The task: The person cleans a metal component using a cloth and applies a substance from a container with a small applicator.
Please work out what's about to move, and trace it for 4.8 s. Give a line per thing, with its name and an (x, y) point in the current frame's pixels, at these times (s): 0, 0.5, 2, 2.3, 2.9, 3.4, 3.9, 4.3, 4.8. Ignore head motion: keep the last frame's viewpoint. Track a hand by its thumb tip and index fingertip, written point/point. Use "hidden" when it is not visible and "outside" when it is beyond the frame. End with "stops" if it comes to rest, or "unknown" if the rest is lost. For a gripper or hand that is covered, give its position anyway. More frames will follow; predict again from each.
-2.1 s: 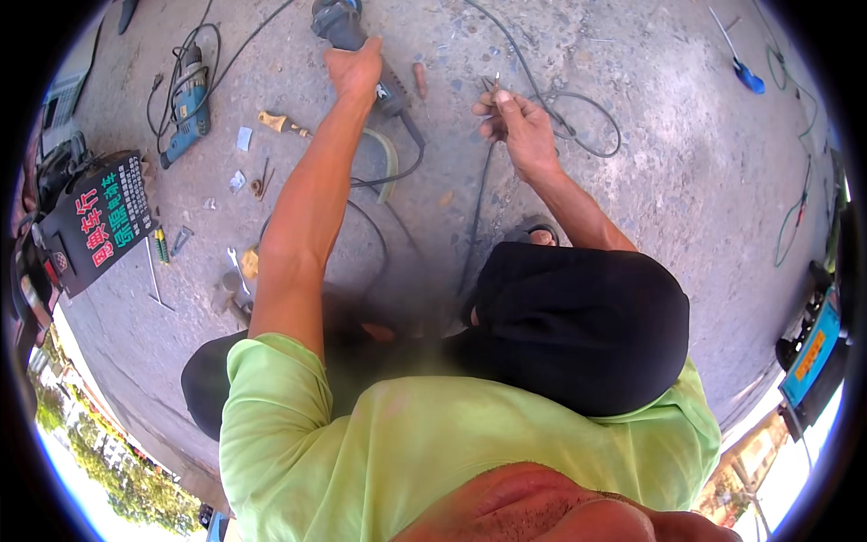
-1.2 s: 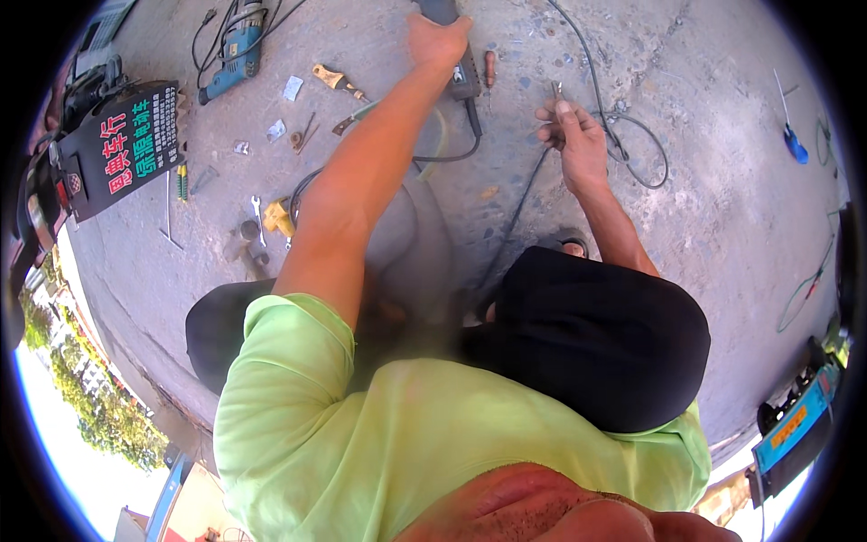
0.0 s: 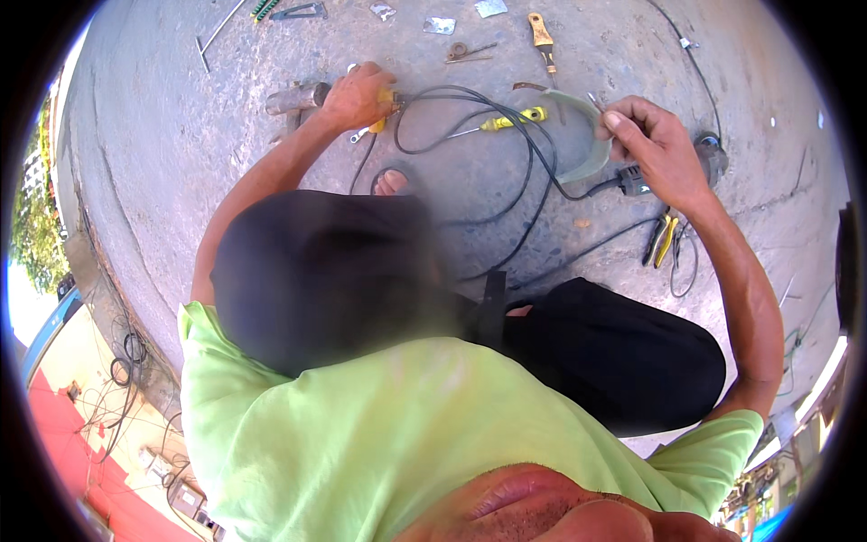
small metal bolt: (595, 103) (432, 89) (679, 76) (666, 59) (479, 71) (511, 55) (515, 51) (496, 46) (489, 50)
yellow power socket: (383, 106) (420, 105) (382, 120) stops
black power plug with cord: (404, 100) (461, 108) (685, 100) (660, 83) stops
left hand: (389, 99)/(392, 81) (439, 118)/(441, 90) (450, 64)/(448, 52) (454, 55)/(451, 48) (451, 40)/(460, 36) (465, 46)/(465, 38) (424, 43)/(422, 39) (424, 43)/(424, 33) (450, 45)/(448, 36)
right hand: (610, 117)/(603, 127) (443, 97)/(454, 106) (680, 72)/(682, 84) (666, 58)/(671, 72) (485, 80)/(489, 90) (512, 62)/(522, 64) (517, 59)/(529, 64) (502, 56)/(514, 60) (496, 59)/(507, 64)

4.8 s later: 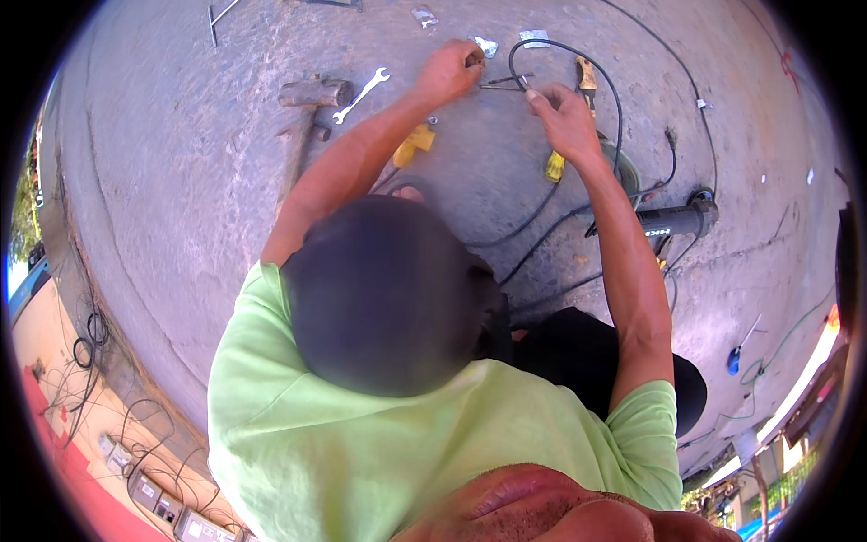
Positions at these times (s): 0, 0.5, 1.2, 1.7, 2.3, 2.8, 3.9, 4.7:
small metal bolt: (524, 84) (524, 83) (488, 105) (481, 114) (492, 114) (496, 116) (490, 117) (485, 118)
dark metal bracket with long arm: outside outside outside outside outside outside (380, 37) (393, 110)
left hand: (481, 68)/(479, 57) (477, 68)/(477, 56) (499, 130)/(492, 120) (475, 124)/(465, 118) (483, 137)/(483, 126) (378, 45)/(377, 39) (384, 17)/(381, 13) (404, 83)/(406, 84)
right hand: (531, 95)/(538, 100) (529, 94)/(535, 101) (498, 110)/(492, 119) (481, 123)/(475, 125) (495, 124)/(498, 130) (507, 114)/(513, 114) (500, 125)/(504, 121) (489, 58)/(500, 40)

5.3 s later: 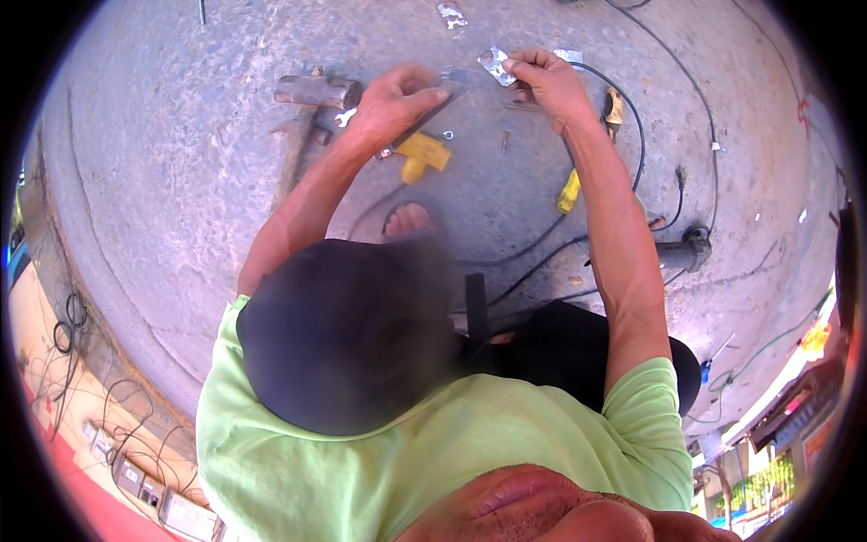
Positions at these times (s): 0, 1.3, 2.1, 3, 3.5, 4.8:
dark metal bracket with long arm: (424, 117) (448, 123) (452, 116) (457, 124) (451, 128) (447, 127)
left hand: (442, 95)/(434, 90) (465, 81)/(465, 87) (463, 70)/(464, 69) (475, 91)/(474, 79) (473, 91)/(471, 80) (465, 93)/(463, 82)
right hand: (506, 64)/(508, 65) (491, 88)/(491, 83) (511, 74)/(493, 82) (511, 70)/(504, 82) (513, 71)/(503, 82) (510, 78)/(499, 84)

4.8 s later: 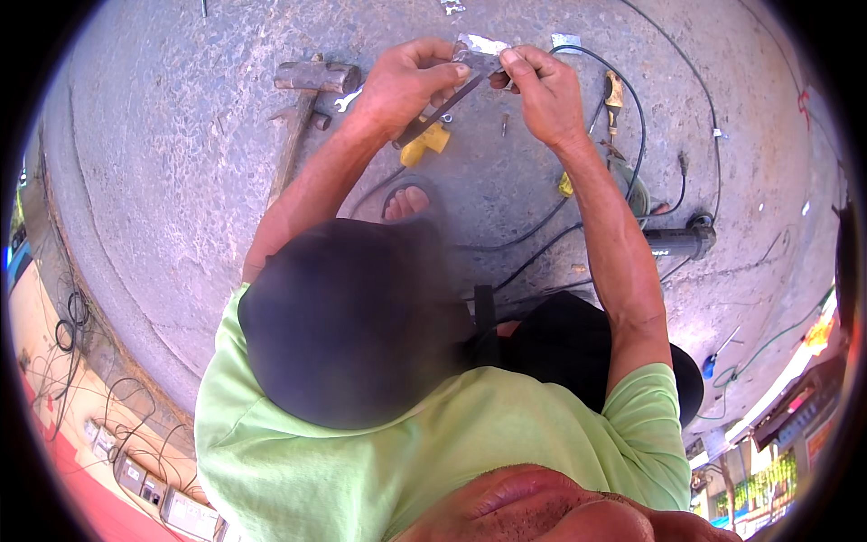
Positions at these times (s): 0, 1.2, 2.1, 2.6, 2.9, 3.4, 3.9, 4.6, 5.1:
dark metal bracket with long arm: (444, 106) (427, 88) (402, 89) (400, 88) (408, 91) (442, 100) (442, 105) (428, 108) (453, 122)
thin shiny metal sheet piece: (484, 46) (458, 39) (428, 36) (423, 36) (431, 38) (475, 48) (479, 47) (466, 48) (495, 66)
awl with reddish-brown handle: (661, 207) (661, 207) (661, 207) (661, 207) (661, 207) (661, 207) (661, 208) (685, 202) (705, 143)
left hand: (462, 73)/(460, 63) (446, 56)/(444, 62) (418, 52)/(419, 53) (416, 51)/(416, 51) (425, 52)/(425, 52) (470, 64)/(463, 69) (476, 66)/(469, 68) (459, 63)/(459, 64) (489, 83)/(479, 85)
right hand: (506, 57)/(496, 65) (521, 70)/(520, 68) (551, 202)/(555, 195) (672, 136)/(673, 128) (662, 174)/(665, 171) (663, 208)/(675, 197) (657, 205)/(671, 197) (686, 189)/(683, 200) (687, 128)/(683, 111)

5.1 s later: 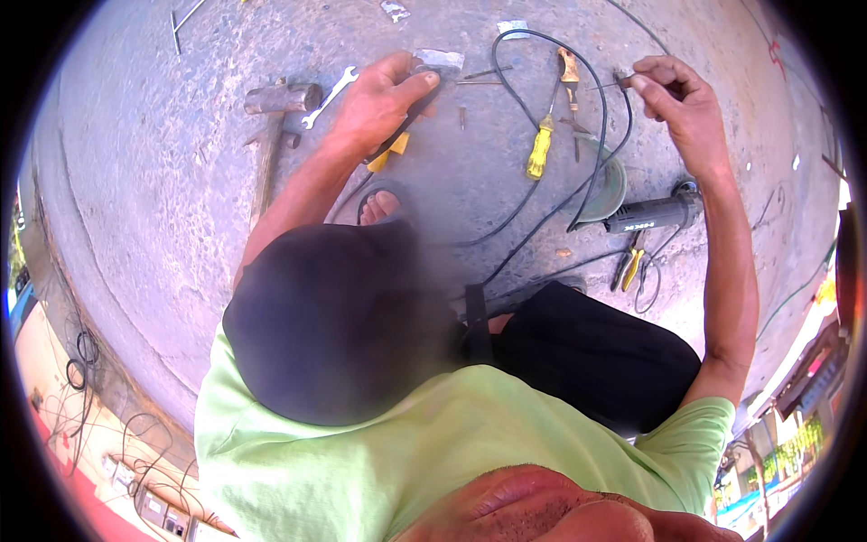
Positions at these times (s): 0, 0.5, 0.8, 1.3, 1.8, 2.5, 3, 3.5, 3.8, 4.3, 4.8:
dark metal bracket with long arm: (406, 119) (437, 125) (440, 125) (451, 127) (456, 126) (457, 123) (461, 117) (457, 124) stops
thin shiny metal sheet piece: (439, 60) (467, 72) (467, 73) (480, 77) (480, 77) (477, 77) (476, 71) (476, 77) stops
awl with reddish-brown handle: (650, 85) (538, 102) (530, 109) (524, 123) (514, 124) (509, 120) (507, 115) (505, 124) (505, 130) (504, 130) (507, 122)
left hand: (433, 76)/(428, 80) (462, 91)/(455, 93) (464, 90)/(457, 93) (471, 96)/(465, 100) (474, 97)/(463, 105) (475, 96)/(460, 105) (477, 92)/(463, 103) (477, 99)/(463, 106) stops
right hand: (641, 83)/(635, 68) (526, 105)/(528, 79) (520, 115)/(518, 91) (508, 120)/(499, 96) (506, 107)/(506, 99) (503, 106)/(504, 98) (499, 102)/(506, 92) (497, 109)/(507, 99) stops

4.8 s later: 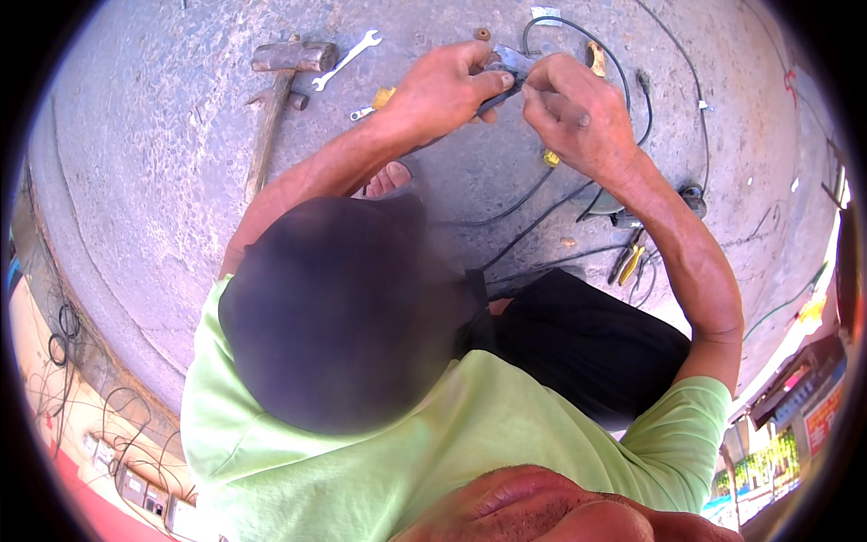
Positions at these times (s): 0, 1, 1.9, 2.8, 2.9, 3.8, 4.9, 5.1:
dark metal bracket with long arm: (490, 103) (483, 105) (467, 112) (455, 107) (442, 120) (468, 96) hidden hidden
thin shiny metal sheet piece: (513, 58) (518, 53) (517, 50) (500, 62) (489, 75) (510, 73) hidden hidden
awl with reddish-brown handle: (559, 106) (566, 113) (583, 104) (594, 71) (563, 84) hidden hidden hidden
left hand: (515, 80)/(497, 87) (519, 73)/(501, 80) (515, 73)/(503, 79) (488, 77)/(485, 80) (475, 90)/(477, 90) (502, 78)/(503, 80) unknown
right hand: (532, 93)/(541, 84) (547, 89)/(553, 81) (554, 85)/(556, 78) (576, 90)/(582, 91) (562, 126)/(567, 126) (540, 149)/(540, 143) (490, 508)/(490, 505) (515, 508)/(514, 505)

